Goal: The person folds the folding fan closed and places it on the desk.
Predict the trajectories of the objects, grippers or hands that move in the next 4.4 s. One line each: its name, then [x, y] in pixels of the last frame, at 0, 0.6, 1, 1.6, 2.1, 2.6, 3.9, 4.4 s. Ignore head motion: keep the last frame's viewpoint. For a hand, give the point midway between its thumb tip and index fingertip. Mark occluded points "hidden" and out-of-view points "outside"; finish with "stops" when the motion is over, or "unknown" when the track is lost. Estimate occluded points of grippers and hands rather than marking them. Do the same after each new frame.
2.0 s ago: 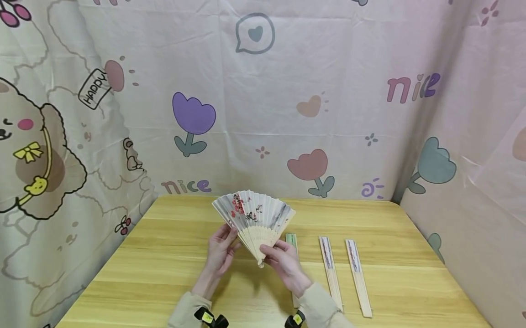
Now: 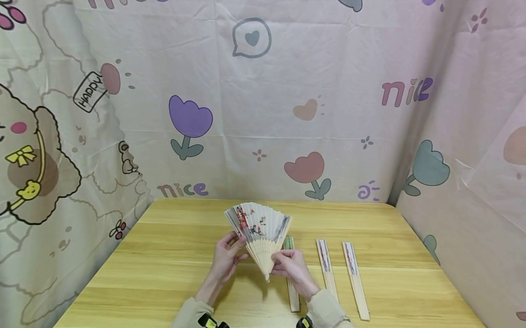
folding fan with red blossom print: [261, 237] [261, 238] [261, 239] [261, 242] [261, 243] [261, 245] stops

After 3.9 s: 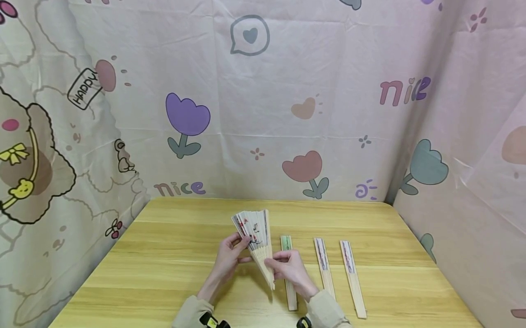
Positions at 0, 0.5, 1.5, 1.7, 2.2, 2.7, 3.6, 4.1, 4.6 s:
folding fan with red blossom print: [259, 246] [259, 247] [257, 252] [257, 253] [258, 254] [259, 255] [258, 257] [257, 259] [256, 261]
right hand: [259, 264] [259, 265] [256, 275] [256, 277] [256, 277] [256, 279] [256, 279] [254, 280] [254, 285]

